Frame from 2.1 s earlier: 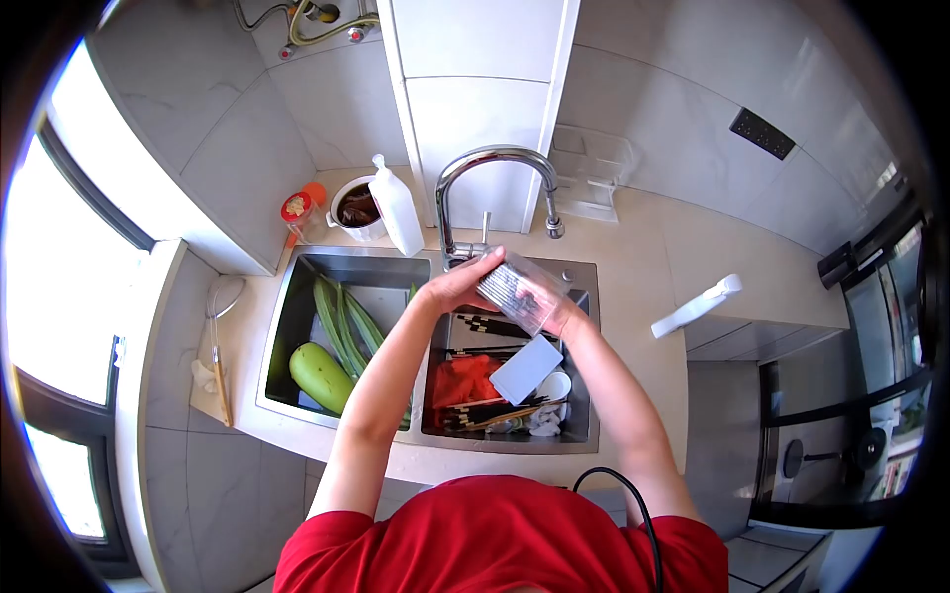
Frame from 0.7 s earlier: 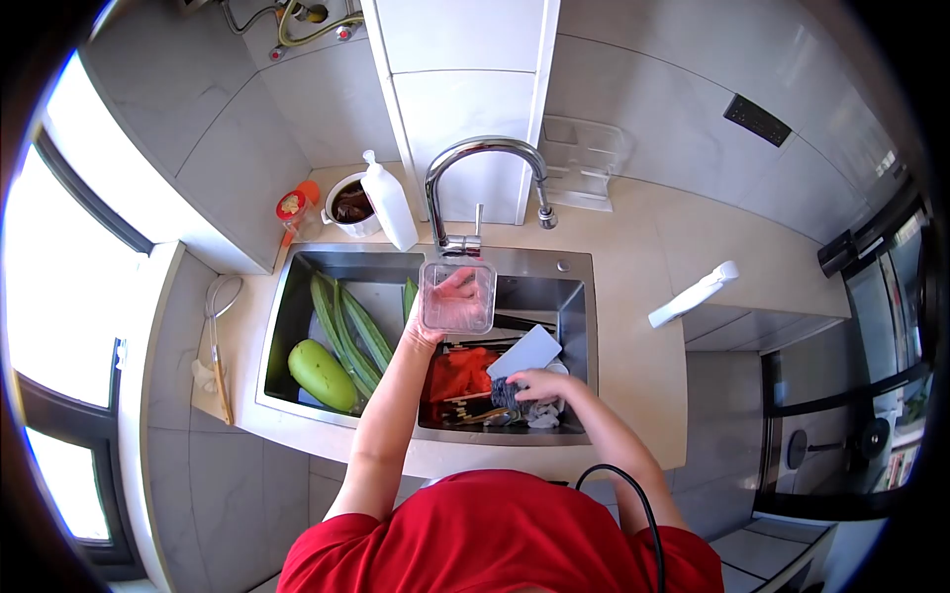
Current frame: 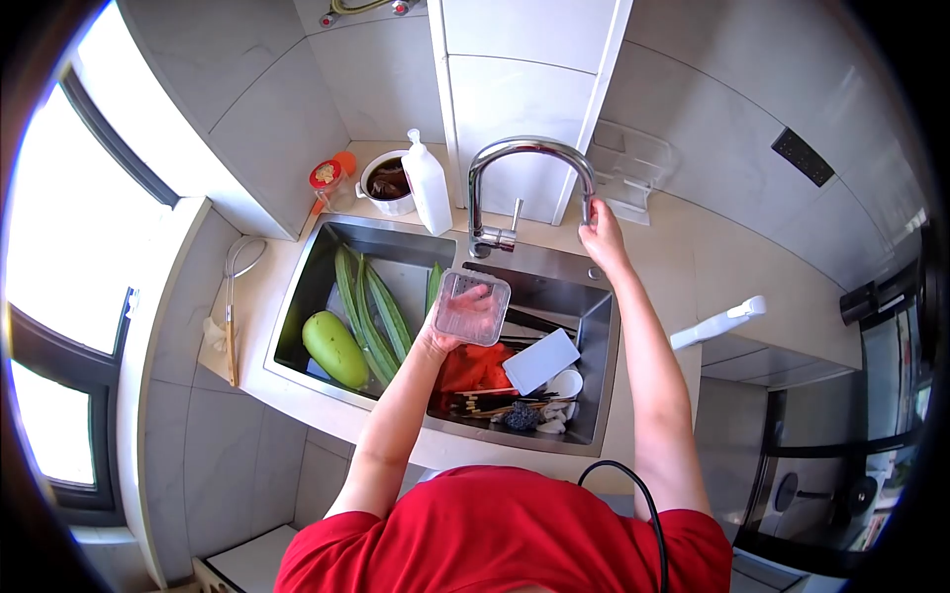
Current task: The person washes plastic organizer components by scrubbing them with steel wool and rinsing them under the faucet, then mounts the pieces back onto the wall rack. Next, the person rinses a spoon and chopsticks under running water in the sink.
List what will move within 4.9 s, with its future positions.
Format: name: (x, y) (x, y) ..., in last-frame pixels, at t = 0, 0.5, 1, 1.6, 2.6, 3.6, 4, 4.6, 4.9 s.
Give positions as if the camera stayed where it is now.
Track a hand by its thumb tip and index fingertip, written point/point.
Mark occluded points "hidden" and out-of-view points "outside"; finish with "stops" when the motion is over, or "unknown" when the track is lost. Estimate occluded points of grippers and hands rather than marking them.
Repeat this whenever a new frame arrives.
clear ribbed plastic cup: (472, 307) (486, 327) (490, 340) (503, 355) (495, 344) (488, 346) (500, 353) (493, 342) (498, 344)
curved chrome faucet spout: (537, 145) (507, 192) (494, 207) stops
left hand: (447, 278)/(487, 289) (456, 316)/(479, 322) (478, 323)/(498, 329) (490, 334)/(515, 340) (478, 319)/(495, 327) (476, 325)/(498, 335) (480, 330)/(492, 339) (494, 331)/(472, 315) (489, 328)/(470, 335)
right hand: (586, 223)/(587, 199) (531, 306)/(529, 294) (526, 245)/(514, 232) (530, 259)/(523, 239) (475, 342)/(478, 342) (480, 378)/(474, 353) (507, 347)/(498, 344) (524, 326)/(517, 331) (523, 324)/(516, 335)

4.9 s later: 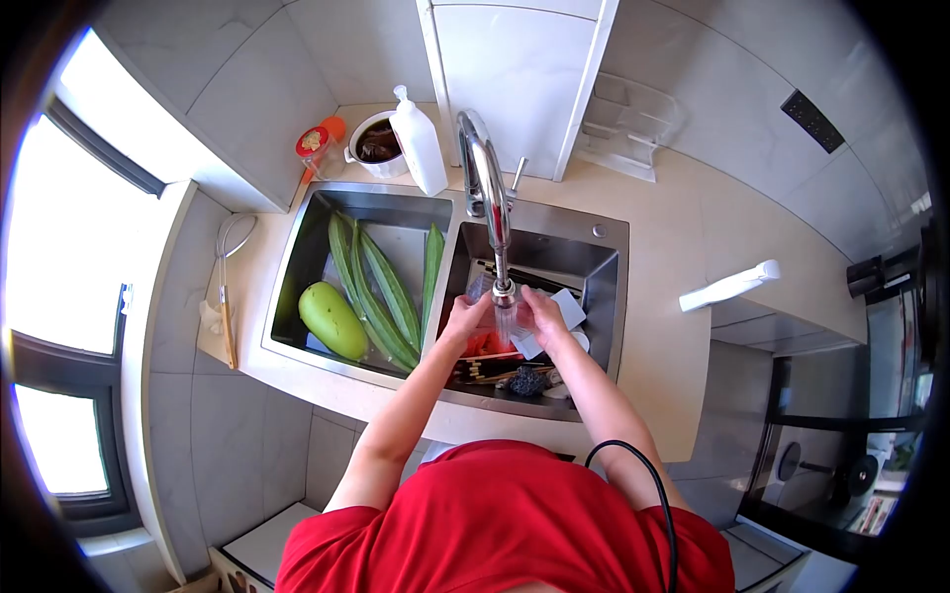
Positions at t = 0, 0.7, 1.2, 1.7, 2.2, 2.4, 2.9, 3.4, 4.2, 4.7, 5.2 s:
clear ribbed plastic cup: (500, 307) (532, 303) (553, 281) (548, 273) (564, 274) (566, 281) (549, 273) (555, 276) (555, 275) (557, 282) (567, 278)
curved chrome faucet spout: (488, 163) (512, 136) (535, 135) stops
left hand: (490, 291)/(470, 299) (549, 272)/(547, 256) (551, 253)/(542, 250) (524, 251)/(534, 262) (551, 257)/(557, 265) (555, 282)/(557, 277) (537, 290)/(548, 279) (531, 275)/(537, 254) (557, 296)/(554, 279) (555, 290)/(554, 281) (564, 278)/(568, 266)
right hand: (525, 285)/(519, 297) (556, 283)/(549, 298) (587, 265)/(580, 277) (564, 268)/(560, 258) (560, 296)/(553, 290) (561, 302)/(556, 300) (555, 302)/(555, 290) (571, 261)/(573, 248) (564, 270)/(563, 267) (577, 264)/(562, 272) (558, 302)/(585, 263)

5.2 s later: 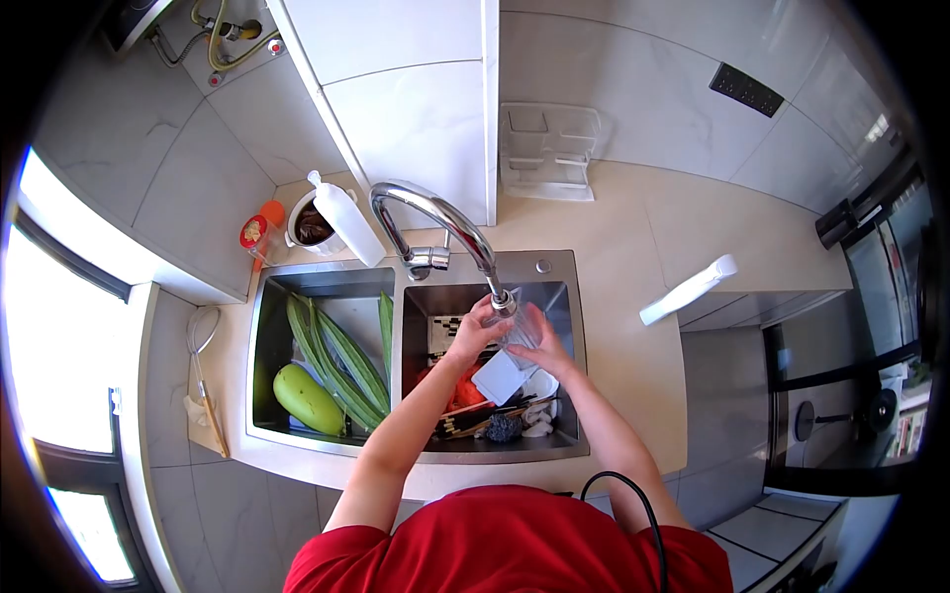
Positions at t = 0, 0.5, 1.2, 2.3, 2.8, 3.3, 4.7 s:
clear ribbed plastic cup: (514, 325) (514, 323) (505, 322) (506, 366) (494, 371) (478, 399) (536, 394)
left hand: (509, 327)/(512, 313) (495, 340)/(502, 314) (457, 316)/(467, 301) (498, 379)/(505, 322) (497, 406)/(492, 343) (484, 406)/(482, 362) (515, 392)/(523, 370)
right hand: (510, 351)/(531, 304) (508, 349)/(536, 304) (503, 349)/(531, 306) (532, 395)/(531, 350) (517, 385)/(499, 349) (498, 397)/(483, 376) (561, 405)/(546, 380)

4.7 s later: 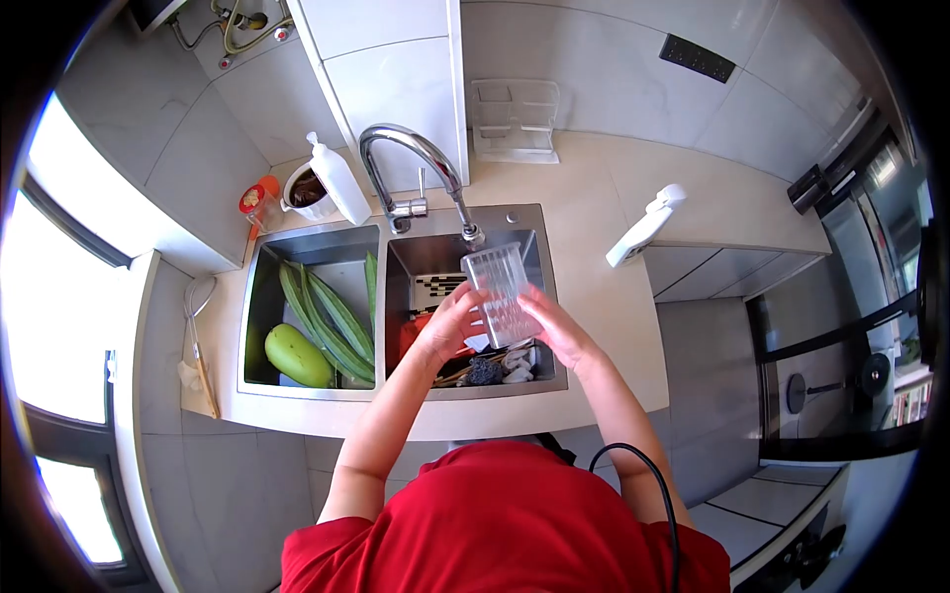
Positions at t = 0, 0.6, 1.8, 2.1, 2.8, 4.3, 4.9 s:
clear ribbed plastic cup: (502, 295) (518, 264) (454, 282) (444, 275) (422, 292) (448, 311) (448, 310)
steel wool scrubber: (485, 372) (485, 372) (485, 372) (485, 372) (483, 356) (476, 289) (469, 280)
left hand: (482, 290)/(490, 282) (487, 256)/(517, 255) (431, 282)/(449, 300) (407, 263)/(422, 277) (390, 289)/(400, 300) (406, 302)/(417, 308) (406, 301)/(416, 309)
right hand: (522, 295)/(510, 285) (562, 272)/(545, 256) (461, 292)/(459, 254) (453, 285)/(447, 243) (487, 366)/(486, 347) (471, 290)/(474, 281) (465, 285)/(466, 273)

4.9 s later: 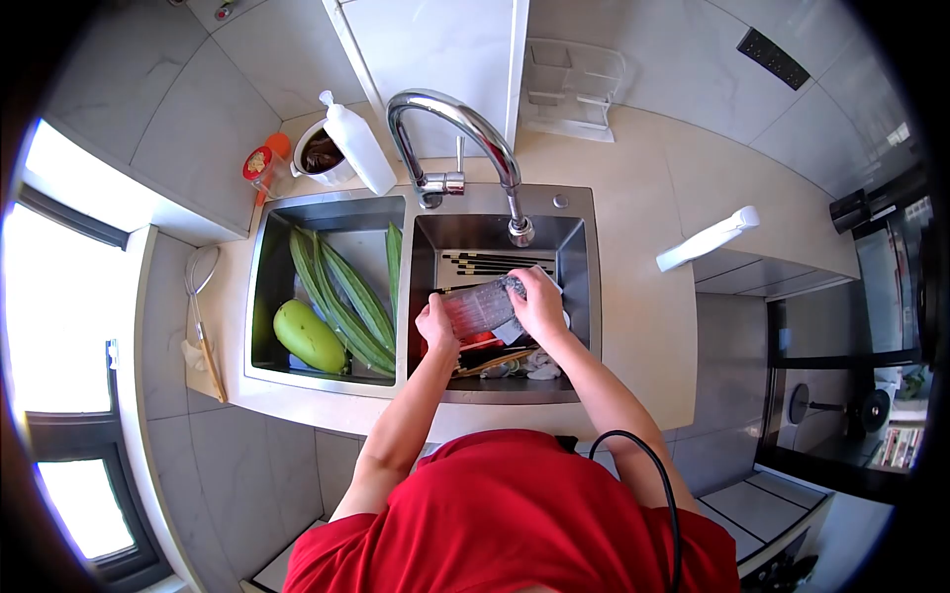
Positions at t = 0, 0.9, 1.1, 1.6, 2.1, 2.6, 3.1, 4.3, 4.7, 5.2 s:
clear ribbed plastic cup: (481, 305) (473, 303) (473, 305) (478, 303) (471, 302) (464, 301) (466, 311) (475, 329) (483, 334) (495, 333)
steel wool scrubber: (514, 286) (513, 314) (529, 297) (524, 292) (533, 326) (523, 362) stops
curved chrome faucet spout: (462, 116) (462, 116) (462, 116) (462, 116) (462, 116) (459, 114) (424, 160) stops
left hand: (434, 293)/(446, 302) (435, 289)/(447, 298) (431, 291)/(443, 300) (435, 288)/(449, 299) (447, 282)/(463, 280) (430, 289)/(446, 291) (430, 299)/(448, 298) (446, 318)/(456, 327) (450, 315)/(455, 330) (456, 322)/(464, 330)
right hand: (507, 290)/(510, 276) (506, 312)/(509, 299) (527, 300)/(528, 285) (517, 287)/(520, 273) (523, 322)/(530, 310) (532, 228)/(512, 205) (489, 217)/(471, 207) (478, 304)/(476, 300) (497, 190)/(502, 176) (479, 280)/(482, 276)

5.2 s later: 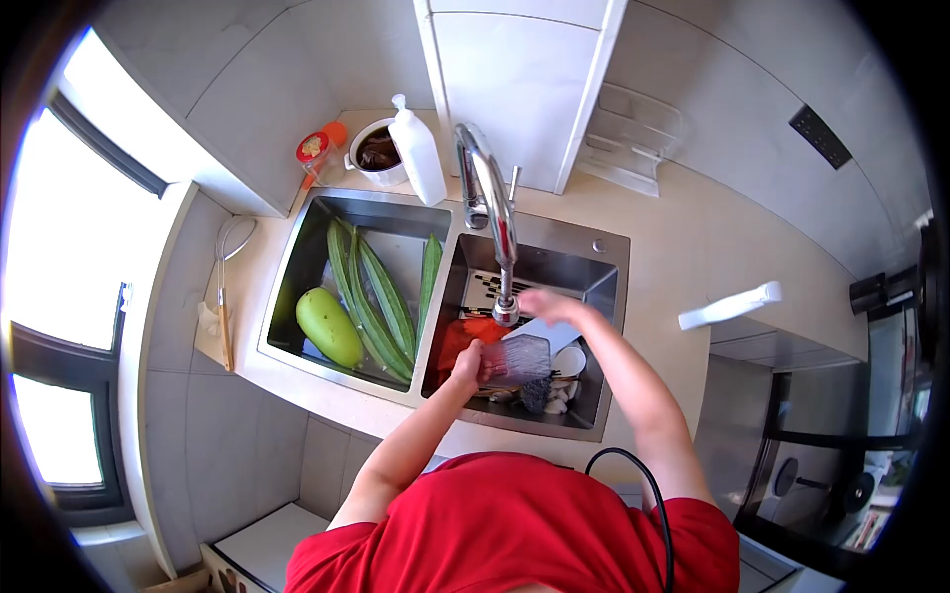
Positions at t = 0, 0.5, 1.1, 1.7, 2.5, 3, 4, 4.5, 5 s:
clear ribbed plastic cup: (515, 360) (593, 324) (560, 367) (586, 338) (594, 359) (590, 374) (628, 278) (696, 169) (696, 97)
left hand: (479, 342)/(486, 352) (526, 324)/(527, 328) (551, 342)/(559, 365) (579, 332)/(574, 333) (586, 363)/(581, 328) (584, 399)/(571, 336) (622, 320)/(593, 228) (696, 196)/(679, 121) (690, 72)/(672, 58)
right hand: (512, 308)/(514, 304) (600, 329)/(603, 302) (569, 357)/(556, 356) (595, 355)/(596, 325) (596, 387)/(627, 342) (644, 368)/(638, 343) (657, 262)/(659, 267) (726, 179)/(718, 177) (721, 89)/(721, 91)

